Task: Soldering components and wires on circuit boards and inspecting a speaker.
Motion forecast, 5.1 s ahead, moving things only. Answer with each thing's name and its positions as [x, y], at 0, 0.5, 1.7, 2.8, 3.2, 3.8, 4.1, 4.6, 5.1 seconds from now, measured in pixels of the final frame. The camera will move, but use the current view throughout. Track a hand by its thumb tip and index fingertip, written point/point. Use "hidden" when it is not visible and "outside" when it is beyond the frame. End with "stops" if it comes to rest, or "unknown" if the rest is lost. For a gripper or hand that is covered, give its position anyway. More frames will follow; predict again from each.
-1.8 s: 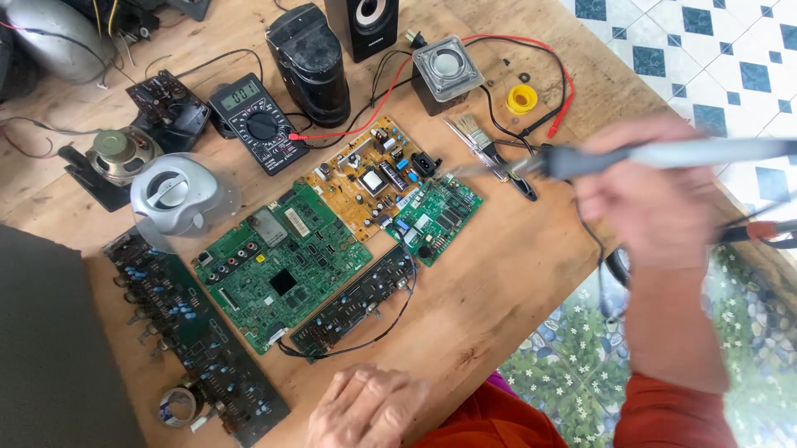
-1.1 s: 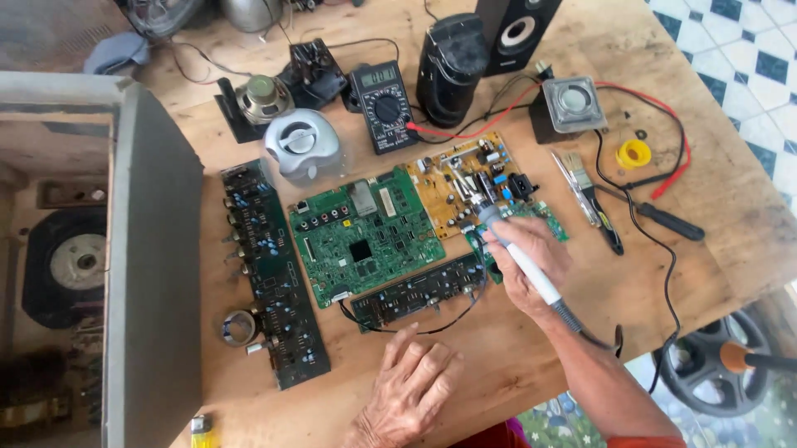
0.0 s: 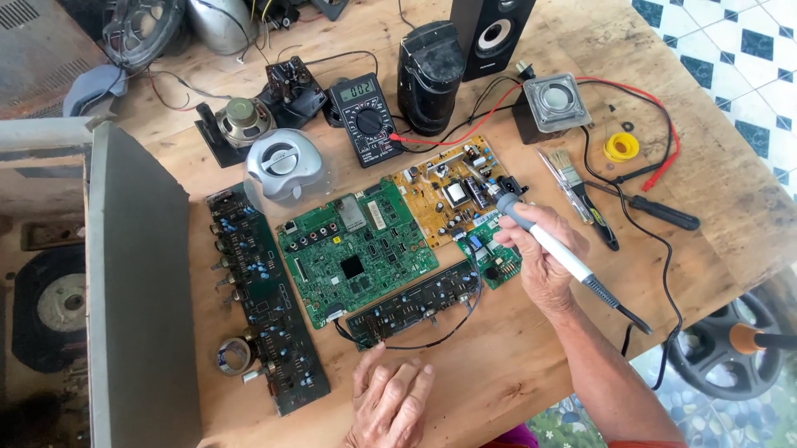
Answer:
white and grey soldering iron: [550, 241] [557, 251] [625, 186] [599, 193] [594, 193] [594, 194] [595, 195] [603, 194] [612, 193]
left hand: [417, 390]/[430, 369] [416, 389]/[429, 370] [404, 384]/[414, 359] [417, 387]/[417, 381] [414, 392]/[419, 381] [411, 388]/[418, 380] [409, 391]/[418, 379] [412, 389]/[421, 384] [440, 248]/[412, 203]
right hand: [516, 229]/[518, 208] [537, 229]/[524, 232] [627, 178]/[611, 168] [599, 186]/[584, 179] [595, 185]/[577, 184] [595, 186]/[579, 182] [596, 186]/[580, 184] [606, 186]/[591, 180] [614, 185]/[597, 178]

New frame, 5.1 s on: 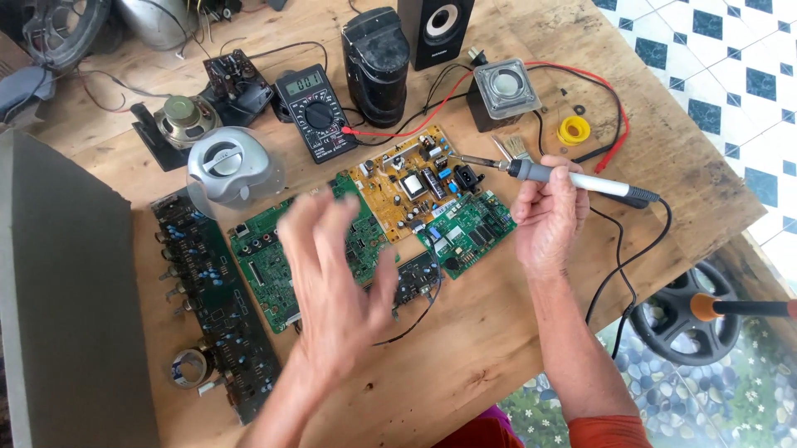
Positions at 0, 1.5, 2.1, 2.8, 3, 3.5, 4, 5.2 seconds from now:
white and grey soldering iron: [560, 177] [561, 189] [562, 184] [562, 184] [560, 185] [560, 186] [558, 186] [545, 185]
black speaker panel with driver and circuit board: [203, 109] [203, 109] [203, 109] [203, 109] [203, 109] [203, 109] [211, 106] [129, 18]
left hand: [387, 244]/[350, 199] [409, 68]/[385, 2] [376, 103]/[324, 19] [267, 198]/[231, 121] [261, 182]/[225, 124] [172, 118]/[109, 105] [204, 106]/[141, 132] [97, 22]/[24, 77]
right hand: [562, 169]/[546, 163] [525, 180]/[535, 174] [538, 177]/[540, 171] [537, 178]/[538, 171] [535, 178]/[536, 172] [533, 178]/[536, 172] [531, 178]/[533, 173] [522, 180]/[525, 175]

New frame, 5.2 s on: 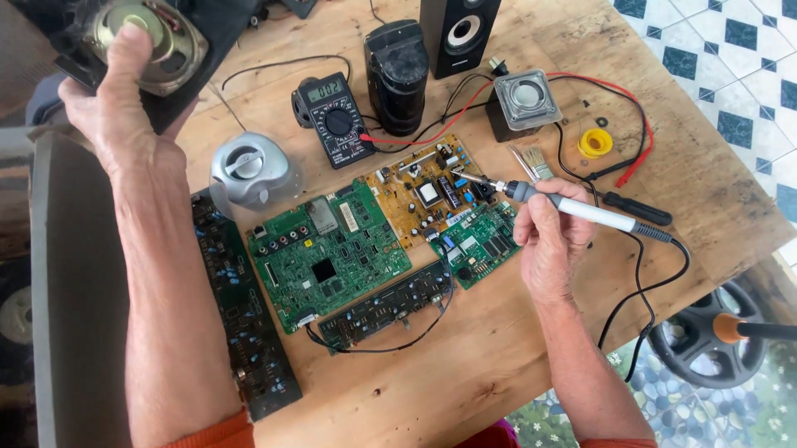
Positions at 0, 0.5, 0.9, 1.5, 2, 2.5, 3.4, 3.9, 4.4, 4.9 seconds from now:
white and grey soldering iron: [560, 203] [545, 207] [536, 213] [448, 247] [433, 232] [431, 227] [467, 196] [454, 218] [461, 240] [455, 245]
black speaker panel with driver and circuit board: [162, 31] [207, 228] [294, 301] [332, 316] [327, 301] [334, 300] [253, 285] [257, 296] [271, 302] [274, 301]
left hand: [132, 36]/[64, 84] [228, 221]/[204, 210] [273, 334]/[250, 303] [297, 336]/[257, 328] [284, 320]/[248, 309] [299, 330]/[277, 304] [302, 329]/[237, 302] [317, 336]/[246, 306] [329, 336]/[263, 303] [324, 341]/[264, 305]
right hand: [536, 196]/[540, 192] [524, 200]/[528, 191] [519, 213]/[520, 199] [426, 253]/[432, 229] [407, 229]/[412, 204] [409, 229]/[411, 206] [481, 197]/[440, 181] [429, 225]/[423, 209] [426, 242]/[423, 228] [417, 245]/[414, 231]

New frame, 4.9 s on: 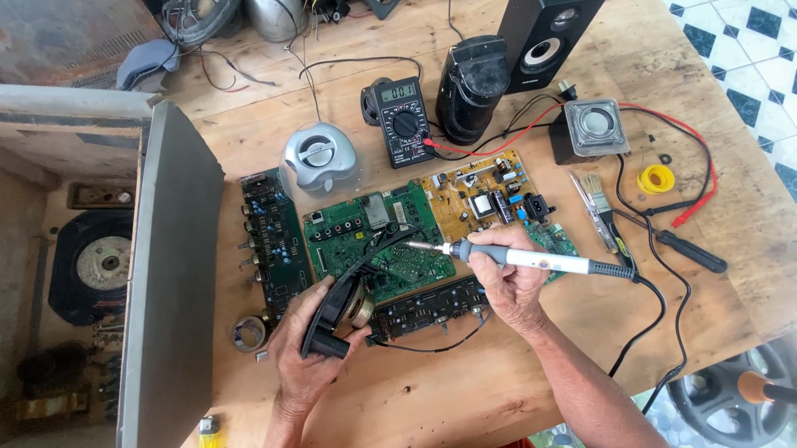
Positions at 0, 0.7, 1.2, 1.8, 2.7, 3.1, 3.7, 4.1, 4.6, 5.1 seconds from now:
white and grey soldering iron: [513, 258] [501, 260] [493, 260] [489, 270] [490, 269] [490, 270] [493, 271] [489, 282] [480, 292] [481, 297]
black speaker panel with driver and circuit board: [352, 284] [348, 285] [345, 283] [346, 283] [346, 283] [345, 283] [345, 284] [344, 285] [342, 286] [335, 287]
left hand: [369, 329]/[322, 286] [363, 329]/[311, 287] [359, 329]/[300, 289] [362, 336]/[294, 284] [358, 328]/[309, 292] [358, 328]/[310, 292] [358, 326]/[310, 292] [358, 327]/[311, 291] [355, 327]/[308, 289] [354, 330]/[305, 294]
right hand: [475, 252]/[474, 238] [462, 255]/[462, 241] [455, 256]/[457, 240] [451, 264]/[452, 249] [453, 265]/[453, 248] [453, 266]/[454, 249] [453, 266]/[455, 250] [447, 271]/[450, 258] [441, 280]/[445, 266] [439, 280]/[444, 265]

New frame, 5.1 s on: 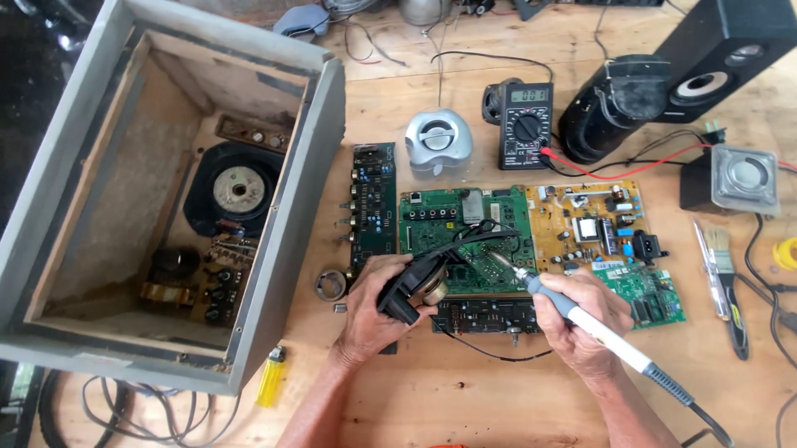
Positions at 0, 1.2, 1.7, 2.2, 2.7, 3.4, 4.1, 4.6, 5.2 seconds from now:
white and grey soldering iron: [582, 319] [563, 339] [555, 334] stops
right hand: [539, 289]/[549, 276] [525, 312]/[535, 294] [519, 309]/[531, 294] [518, 308]/[530, 292] [521, 307]/[529, 292] [518, 300]/[521, 293] [516, 306]/[523, 293] stops

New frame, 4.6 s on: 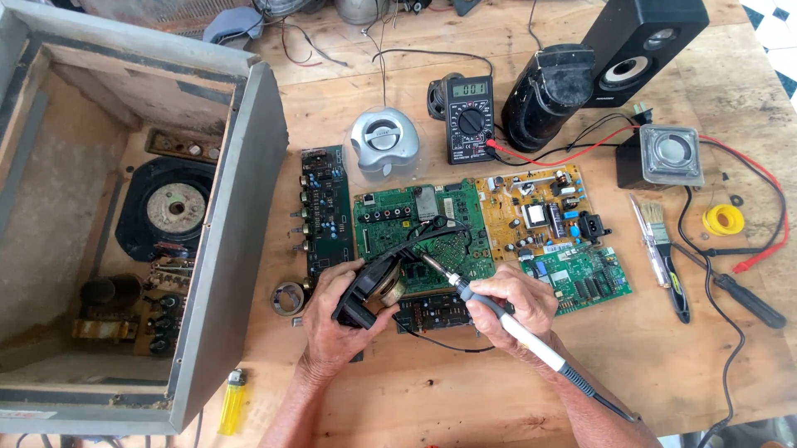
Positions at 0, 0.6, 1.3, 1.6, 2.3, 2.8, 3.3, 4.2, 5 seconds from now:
white and grey soldering iron: [508, 322] [508, 322] [524, 323] [519, 322] [520, 320] [525, 322] [523, 323] [529, 321] [522, 321]
right hand: [472, 300]/[476, 286] [472, 301]/[475, 286] [488, 295]/[490, 287] [486, 294]/[485, 287] [486, 291]/[485, 286] [489, 291]/[488, 288] [488, 294]/[487, 288] [494, 291]/[494, 284] [487, 293]/[486, 288]

